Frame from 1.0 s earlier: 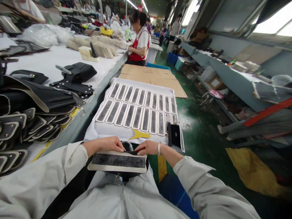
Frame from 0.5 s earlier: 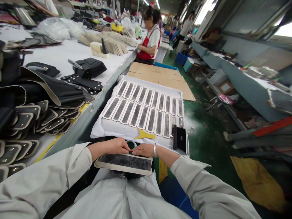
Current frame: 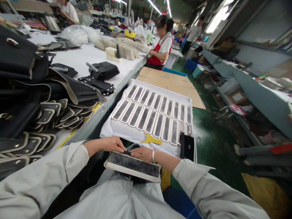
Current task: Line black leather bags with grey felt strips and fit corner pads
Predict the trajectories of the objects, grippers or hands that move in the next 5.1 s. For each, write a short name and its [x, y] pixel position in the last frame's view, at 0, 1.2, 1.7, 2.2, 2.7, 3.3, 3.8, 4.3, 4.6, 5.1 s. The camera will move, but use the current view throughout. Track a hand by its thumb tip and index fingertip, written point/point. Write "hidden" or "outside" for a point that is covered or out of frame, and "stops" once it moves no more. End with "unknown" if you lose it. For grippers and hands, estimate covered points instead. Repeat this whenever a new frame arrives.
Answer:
left hand: [123, 152]/[126, 152] [120, 152]/[123, 153] [143, 179]/[147, 178] [142, 179]/[148, 179] [142, 179]/[146, 179] [146, 179]/[148, 180] [147, 177]/[146, 180] [145, 174]/[146, 174] [137, 178]/[139, 174] [132, 173]/[130, 177]
right hand: [131, 154]/[127, 154] [149, 160]/[147, 163] [159, 184]/[157, 180] [159, 186]/[156, 186] [159, 185]/[156, 185] [158, 186]/[155, 184] [159, 184]/[155, 185] [157, 187]/[158, 175] [149, 195]/[147, 179] [141, 190]/[141, 175]

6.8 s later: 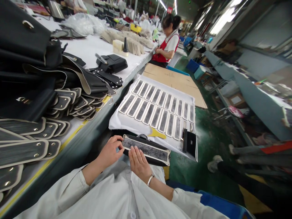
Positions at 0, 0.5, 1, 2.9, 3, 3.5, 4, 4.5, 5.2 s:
black leather bag with grey felt strip: [145, 151] [147, 153] [146, 153] [149, 148] [149, 150] [147, 154] [147, 153] [158, 155] [153, 156]
yellow forked plastic tool: [156, 133] [156, 133] [156, 133] [156, 133] [156, 133] [155, 135] [169, 139] [183, 166] [173, 159]
left hand: [123, 148]/[122, 151] [123, 149]/[124, 140] [135, 158]/[144, 142] [149, 149]/[158, 146] [150, 153]/[158, 147] [152, 164]/[157, 147] [157, 169]/[159, 147] [180, 154]/[177, 156] [176, 141]/[176, 159]
right hand: [133, 160]/[129, 151] [138, 168]/[140, 152] [150, 168]/[152, 145] [164, 135]/[164, 132] [163, 139]/[163, 132] [161, 140]/[160, 133] [171, 140]/[167, 144] [186, 168]/[185, 169] [178, 151]/[179, 158]

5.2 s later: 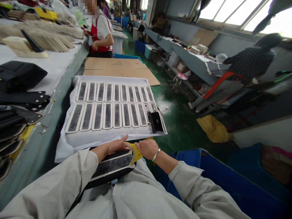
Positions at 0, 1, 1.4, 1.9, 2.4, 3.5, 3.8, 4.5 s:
black leather bag with grey felt strip: [109, 167] [110, 169] [113, 168] [111, 168] [111, 170] [105, 173] [103, 172] [101, 171]
yellow forked plastic tool: [136, 153] [139, 158] [146, 153] [142, 135] [137, 140] [151, 172] [148, 171] [142, 172]
left hand: [130, 136]/[137, 152] [132, 150]/[135, 151] [132, 153]/[135, 152] [127, 155]/[132, 152] [129, 151]/[132, 151] [131, 165]/[134, 145] [130, 165]/[135, 147] [127, 177]/[133, 152]
right hand: [135, 144]/[141, 148] [135, 149]/[140, 154] [141, 146]/[144, 158] [138, 132]/[132, 135] [131, 135]/[127, 138] [142, 171]/[144, 170] [140, 171]/[144, 171] [136, 170]/[136, 172]

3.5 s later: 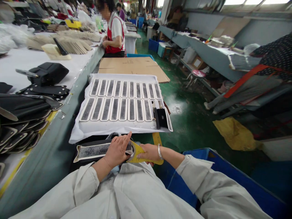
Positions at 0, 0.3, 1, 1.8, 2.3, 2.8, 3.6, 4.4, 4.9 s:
yellow forked plastic tool: [142, 155] [140, 154] [136, 156] [143, 156] [141, 133] [136, 135] [95, 139] [86, 142] [91, 141]
left hand: [128, 151]/[131, 132] [127, 150]/[132, 134] [124, 161]/[131, 140] [127, 165]/[128, 136] [125, 154]/[127, 137] [126, 154]/[127, 138] [64, 148]/[84, 142] [69, 148]/[84, 144] [75, 149]/[83, 146]
right hand: [137, 156]/[139, 156] [135, 156]/[139, 157] [131, 154]/[132, 157] [136, 149]/[136, 155] [135, 128]/[135, 129] [134, 131]/[135, 134] [87, 136]/[96, 135] [68, 145]/[82, 140] [75, 143]/[88, 141]

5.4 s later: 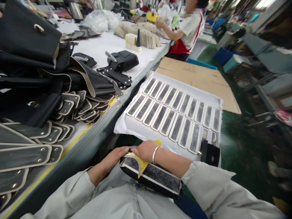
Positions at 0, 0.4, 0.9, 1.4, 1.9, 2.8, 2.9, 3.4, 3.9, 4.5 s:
black leather bag with grey felt strip: [151, 175] [146, 179] [146, 179] [142, 176] [138, 174] [146, 176] [146, 176] [151, 177] [145, 178] [142, 178]
yellow forked plastic tool: [144, 160] [166, 166] [147, 200] [128, 184] [120, 178] [118, 177] [118, 177] [126, 176] [129, 178] [141, 177]
left hand: [128, 149]/[134, 148] [125, 152]/[131, 152] [117, 154]/[127, 148] [115, 147]/[127, 145] [109, 144]/[127, 145] [118, 147]/[130, 146] [118, 148]/[130, 147] [127, 150]/[132, 149] [119, 162]/[124, 147] [119, 157]/[124, 147]
right hand: [131, 150]/[139, 154] [155, 164]/[163, 168] [137, 199]/[140, 198] [120, 173]/[116, 184] [116, 165]/[108, 176] [118, 165]/[109, 173] [119, 165]/[110, 173] [123, 166]/[117, 175] [123, 169]/[117, 181] [132, 176]/[127, 178]

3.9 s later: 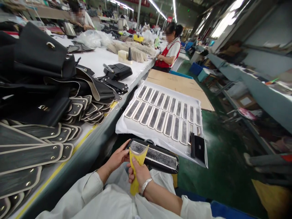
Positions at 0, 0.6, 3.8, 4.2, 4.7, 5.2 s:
yellow forked plastic tool: [136, 167] [147, 161] [163, 139] stops
black leather base panel with metal studs: [28, 157] [28, 157] [28, 157] [65, 156] [101, 160] [151, 186]
left hand: [129, 150]/[130, 140] [129, 146]/[130, 140] outside [51, 147]/[56, 142] [58, 147]/[62, 142] [112, 179]/[112, 156]
right hand: [133, 155]/[129, 165] [144, 152]/[139, 158] [187, 149]/[187, 142] [86, 170]/[93, 147] [121, 163]/[119, 163] [164, 177]/[155, 170]

